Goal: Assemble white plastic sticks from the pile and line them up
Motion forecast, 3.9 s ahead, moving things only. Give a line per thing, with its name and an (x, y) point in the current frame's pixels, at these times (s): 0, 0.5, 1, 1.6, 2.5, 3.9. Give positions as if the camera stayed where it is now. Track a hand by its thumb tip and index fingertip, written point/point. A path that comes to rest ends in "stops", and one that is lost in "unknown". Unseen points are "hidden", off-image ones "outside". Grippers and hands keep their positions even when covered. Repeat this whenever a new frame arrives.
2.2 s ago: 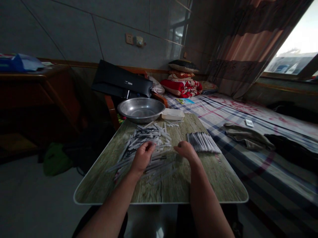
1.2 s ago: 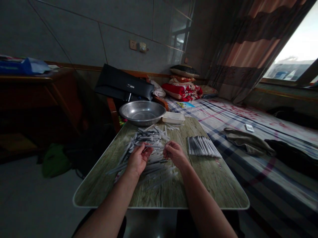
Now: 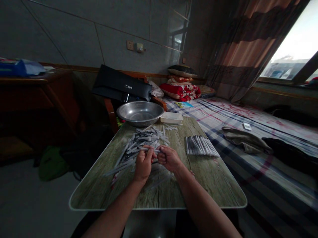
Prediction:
white plastic pen barrel: (152, 150) (152, 148) (198, 138) (202, 144) hidden hidden
white plastic pen barrel: hidden hidden hidden (162, 181) (165, 175) (143, 151)
left hand: (153, 148)/(152, 151) (150, 146)/(149, 146) (153, 149)/(150, 145) (152, 150)/(151, 146) (165, 182)/(167, 176) (141, 145)/(144, 147)
right hand: (161, 148)/(159, 150) (157, 154)/(158, 155) (204, 146)/(202, 143) (205, 147)/(206, 147) (160, 140)/(158, 140) (166, 144)/(165, 144)

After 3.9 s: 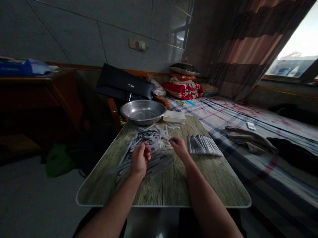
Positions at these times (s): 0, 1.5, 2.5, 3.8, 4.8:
white plastic pen barrel: (147, 149) (146, 149) (147, 146) (153, 145) (150, 144)
thin dark pen refill: (166, 139) (168, 143) (166, 141) (159, 144) hidden
right hand: (169, 143)/(168, 143) (178, 141)/(180, 141) (177, 140)/(180, 141) (170, 143)/(168, 144) (172, 146)/(169, 144)

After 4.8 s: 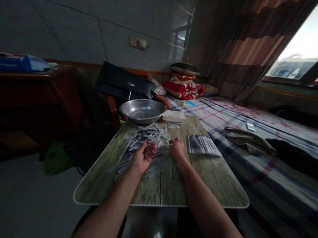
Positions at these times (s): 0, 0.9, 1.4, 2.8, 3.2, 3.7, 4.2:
left hand: (146, 144)/(149, 143) (138, 142)/(140, 142) (140, 142)/(142, 142) (149, 143)/(148, 142) stops
right hand: (171, 146)/(168, 144) (166, 144)/(161, 140) (161, 137)/(159, 138) (161, 142)/(162, 142) (165, 138)/(165, 149) (164, 139)/(164, 148) (163, 140)/(163, 147)

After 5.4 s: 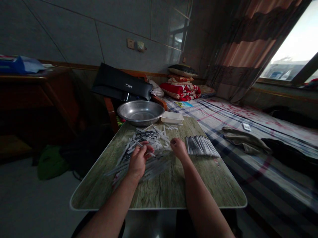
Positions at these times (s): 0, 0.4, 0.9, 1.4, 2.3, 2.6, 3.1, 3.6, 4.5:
white plastic pen barrel: (145, 149) (150, 150) (157, 150) (159, 151) (159, 149) (159, 150) (159, 150) (158, 149) (158, 144)
left hand: (147, 145)/(146, 143) (149, 145)/(152, 146) (158, 150)/(160, 150) (161, 154)/(163, 154) (161, 153)/(164, 151) (160, 154)/(164, 154) (160, 155)/(164, 154) (160, 151)/(162, 148) (143, 145)/(142, 141)
right hand: (172, 145)/(170, 144) (171, 150)/(168, 150) (169, 142)/(169, 144) (166, 142)/(165, 144) (165, 140)/(159, 151) (164, 142)/(159, 150) (165, 142)/(157, 148) (160, 149)/(156, 148) (174, 144)/(175, 143)

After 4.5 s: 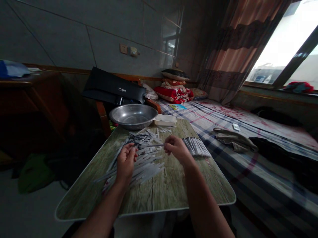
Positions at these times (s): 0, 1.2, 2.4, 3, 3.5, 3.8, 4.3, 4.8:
bunch of short white plastic pieces: (165, 131) (165, 131) (166, 130) (171, 127) (167, 129) (163, 132) (161, 139) (165, 145)
left hand: (135, 148)/(133, 145) (136, 150)/(135, 147) (122, 150)/(120, 147) (124, 150)/(123, 146) (122, 151)/(121, 148) (125, 154)/(123, 151) (128, 155)/(125, 150) (128, 154)/(125, 149)

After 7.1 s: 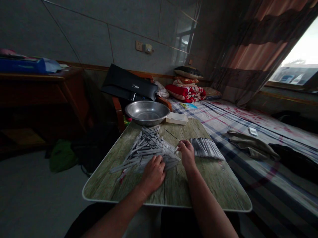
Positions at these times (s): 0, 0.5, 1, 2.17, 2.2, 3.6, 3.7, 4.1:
thin dark pen refill: (173, 136) (179, 138) (175, 143) (173, 147) (173, 147) (165, 150) (165, 151) hidden
white plastic pen barrel: (168, 167) (168, 166) (160, 158) (159, 154) (159, 154) (160, 153) stops
left hand: (164, 170)/(164, 170) (164, 169)/(165, 170) (161, 161)/(162, 159) (158, 158)/(160, 157) (158, 158)/(160, 157) (159, 157)/(162, 154) (160, 157)/(163, 154) (159, 153)/(159, 150)
right hand: (180, 142)/(181, 143) (186, 144)/(187, 145) (185, 144)/(187, 144) (187, 142)/(189, 142) (187, 142)/(189, 142) (174, 147)/(174, 147) stops

